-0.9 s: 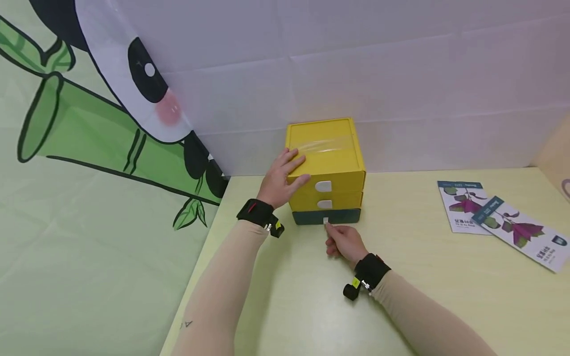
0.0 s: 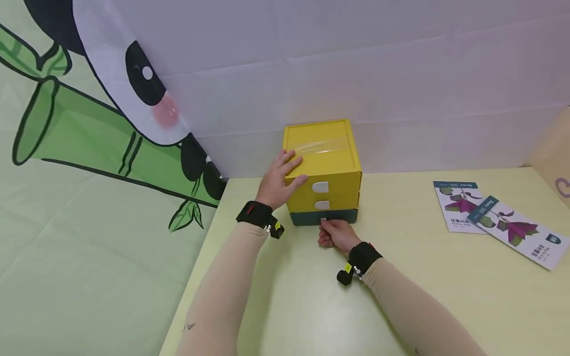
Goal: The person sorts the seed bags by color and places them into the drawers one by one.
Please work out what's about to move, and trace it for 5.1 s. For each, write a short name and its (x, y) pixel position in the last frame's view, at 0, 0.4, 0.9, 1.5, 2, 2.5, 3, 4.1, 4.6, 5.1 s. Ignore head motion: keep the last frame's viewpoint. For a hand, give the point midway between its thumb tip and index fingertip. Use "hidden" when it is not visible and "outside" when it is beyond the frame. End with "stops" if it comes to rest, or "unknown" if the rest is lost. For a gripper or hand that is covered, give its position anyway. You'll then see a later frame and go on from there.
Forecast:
dark blue drawer: (324, 217) (323, 217) (324, 218) (325, 221) (325, 221) (326, 219) (326, 222) (323, 234) (324, 237) (328, 234)
right hand: (312, 226) (312, 226) (313, 227) (313, 233) (313, 233) (314, 235) (316, 242) (314, 263) (314, 268) (320, 268)

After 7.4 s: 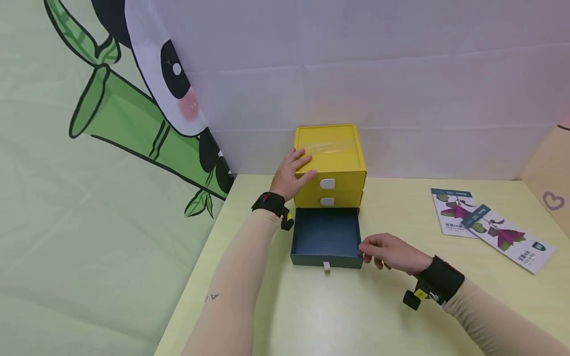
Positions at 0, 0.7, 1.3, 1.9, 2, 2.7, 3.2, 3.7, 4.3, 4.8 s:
seed bag with purple flower: (457, 212) (457, 212) (456, 203) (451, 201) (448, 201) (430, 211) (412, 213) (401, 207) (397, 202) (395, 205)
right hand: (352, 251) (403, 213) (420, 211) (417, 214) (414, 215) (395, 229) (379, 233) (368, 226) (382, 208) (400, 213)

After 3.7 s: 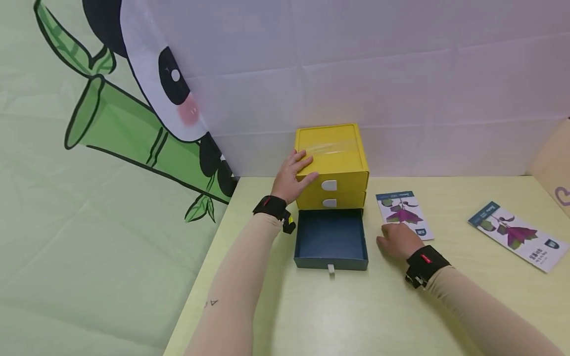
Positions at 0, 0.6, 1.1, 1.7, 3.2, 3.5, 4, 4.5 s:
right hand: (370, 233) (385, 214) (405, 221) (401, 233) (419, 215) (423, 211) (425, 204) (423, 208)

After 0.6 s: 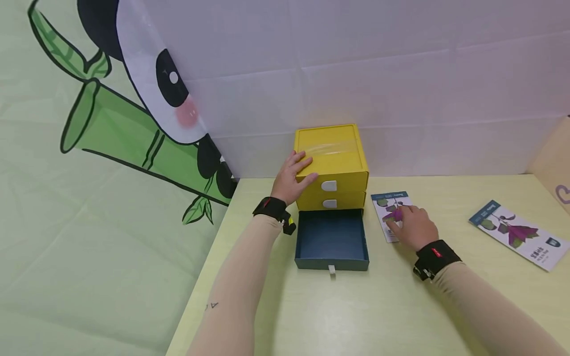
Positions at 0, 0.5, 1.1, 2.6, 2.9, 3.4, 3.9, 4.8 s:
seed bag with purple flower: (397, 216) (396, 218) (396, 222) (404, 227) (408, 224) (410, 219) (406, 228) (389, 235)
right hand: (384, 219) (404, 226) (400, 239) (419, 220) (422, 216) (424, 209) (421, 214) (397, 218)

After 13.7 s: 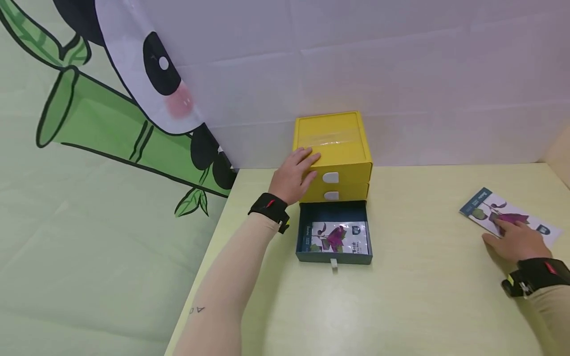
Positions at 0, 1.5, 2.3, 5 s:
seed bag with purple flower: (509, 220) (434, 259) (411, 235) (390, 250)
left hand: (310, 164) (297, 179) (304, 171) unknown
right hand: (479, 227) (414, 258) (392, 241) (410, 251)

